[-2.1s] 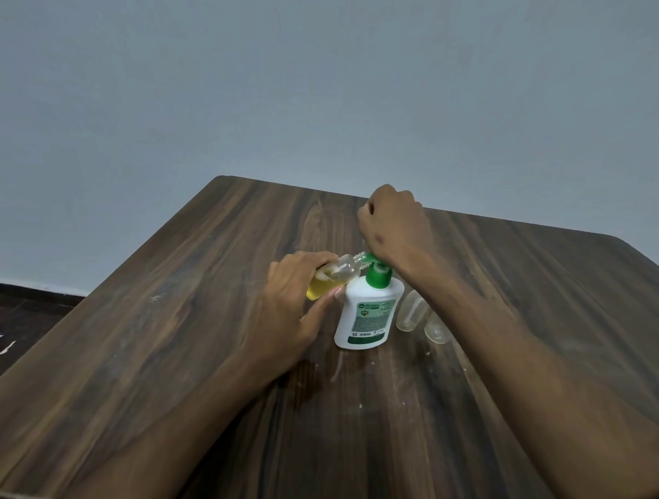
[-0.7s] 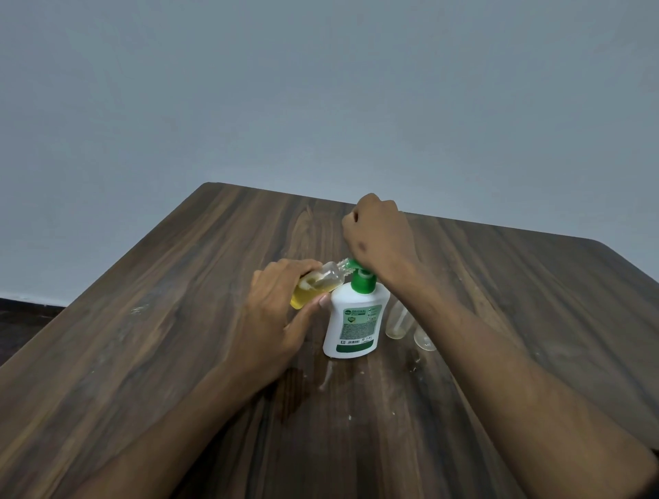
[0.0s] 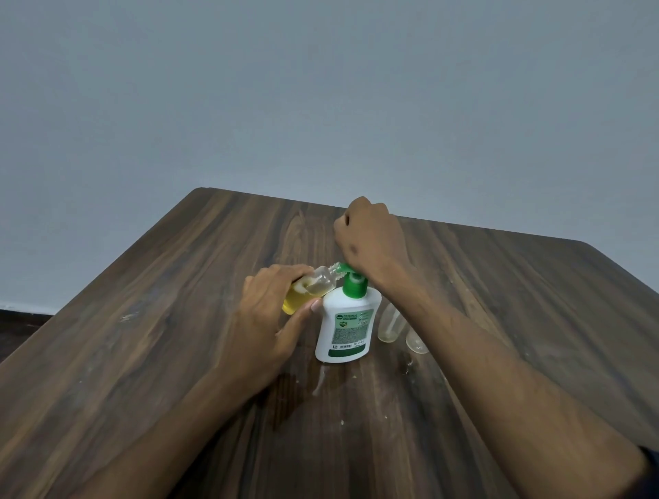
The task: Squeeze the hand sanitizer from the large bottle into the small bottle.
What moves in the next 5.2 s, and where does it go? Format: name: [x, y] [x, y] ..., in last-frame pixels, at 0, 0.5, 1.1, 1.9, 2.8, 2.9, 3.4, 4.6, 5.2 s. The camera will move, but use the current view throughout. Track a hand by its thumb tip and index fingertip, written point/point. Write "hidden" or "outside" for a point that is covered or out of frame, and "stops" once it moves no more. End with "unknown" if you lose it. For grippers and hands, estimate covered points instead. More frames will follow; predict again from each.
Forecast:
right hand: [353, 217]/[358, 233] [354, 217]/[358, 233] [351, 218]/[357, 234] [351, 221]/[358, 234] [348, 222]/[350, 238] [347, 223]/[346, 240] [350, 224]/[355, 239] [352, 216]/[359, 231] [349, 217]/[356, 231]

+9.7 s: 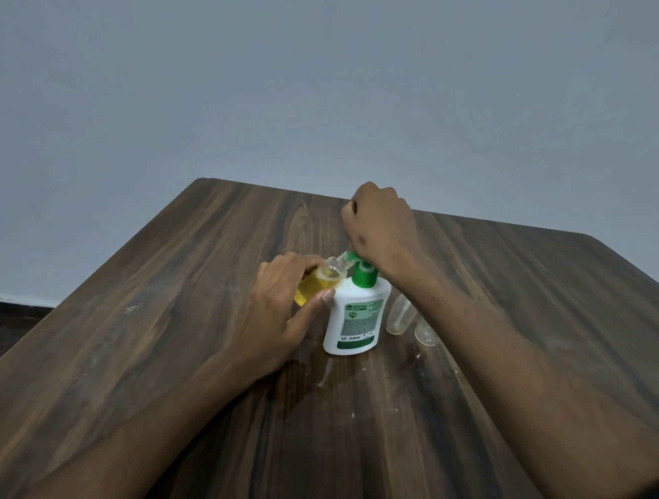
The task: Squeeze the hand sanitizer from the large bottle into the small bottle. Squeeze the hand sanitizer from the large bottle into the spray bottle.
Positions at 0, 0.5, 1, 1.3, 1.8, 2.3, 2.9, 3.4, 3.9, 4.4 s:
small clear bottle of yellow liquid: [319, 281] [320, 282] [321, 281] [320, 282] [314, 281] [297, 274] [292, 267] [331, 276] [492, 365] [487, 367]
green screw cap: hidden hidden hidden hidden [481, 369] [481, 369] [481, 369] [502, 364] [582, 354] [527, 348]
left hand: [326, 287]/[323, 269] [325, 288]/[322, 270] [327, 287]/[323, 270] [326, 287]/[322, 271] [319, 290]/[313, 272] [299, 283]/[293, 267] [296, 278]/[291, 263] [329, 285]/[314, 253] [496, 377]/[490, 356] [491, 373]/[485, 353]
right hand: [360, 204]/[368, 220] [363, 205]/[369, 221] [365, 205]/[371, 220] [362, 206]/[367, 223] [357, 189]/[366, 203] [363, 182]/[370, 193] [491, 330]/[488, 325] [489, 373]/[486, 351] [562, 364]/[564, 337] [516, 346]/[490, 335]

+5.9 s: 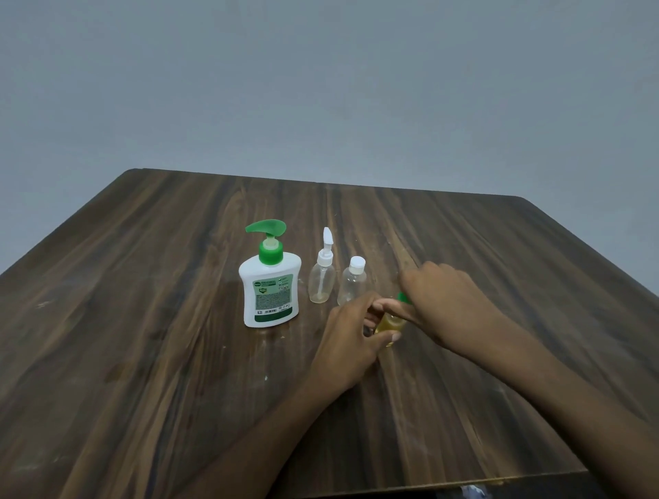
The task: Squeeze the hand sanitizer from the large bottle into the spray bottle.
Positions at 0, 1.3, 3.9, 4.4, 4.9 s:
small clear bottle of yellow liquid: [390, 324] [392, 322] [386, 284] stops
green screw cap: [403, 297] [403, 296] [394, 266] stops
clear spray bottle body: [321, 282] [321, 282] [320, 414] [312, 402] [254, 363]
white pump top with dip tube: [325, 251] [325, 251] [344, 352] [341, 345] [425, 310]
left hand: [395, 335]/[388, 316] [399, 334]/[385, 316] [353, 421]/[338, 376] [332, 412]/[318, 380] [274, 371]/[258, 348]
right hand: [381, 299]/[406, 295] [391, 299]/[408, 299] [325, 375]/[331, 341] [323, 374]/[343, 303] [419, 318]/[435, 287]

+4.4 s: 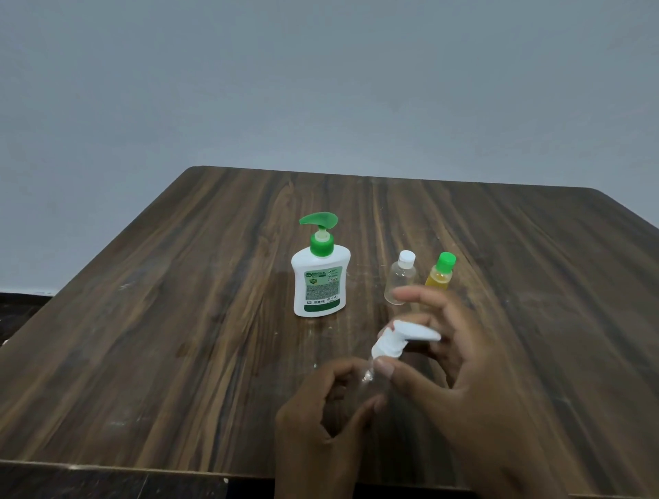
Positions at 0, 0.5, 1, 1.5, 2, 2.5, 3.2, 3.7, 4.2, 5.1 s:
clear spray bottle body: [360, 393] [304, 352] [260, 272] [278, 257] [285, 246] [283, 243] [278, 243] stops
white pump top with dip tube: [394, 340] [480, 309] [462, 322] [453, 323] [453, 323] hidden hidden hidden hidden hidden
left hand: [383, 404]/[368, 372] [325, 360]/[311, 337] [270, 274]/[262, 262] [284, 260]/[277, 242] [285, 250]/[281, 217] [278, 246]/[274, 211] [273, 248]/[269, 233] stops
right hand: [375, 366]/[397, 297] [473, 318]/[492, 286] [454, 316]/[463, 307] [416, 194]/[417, 189] [302, 170]/[298, 183] [308, 182]/[311, 199] [316, 175]/[317, 192] stops

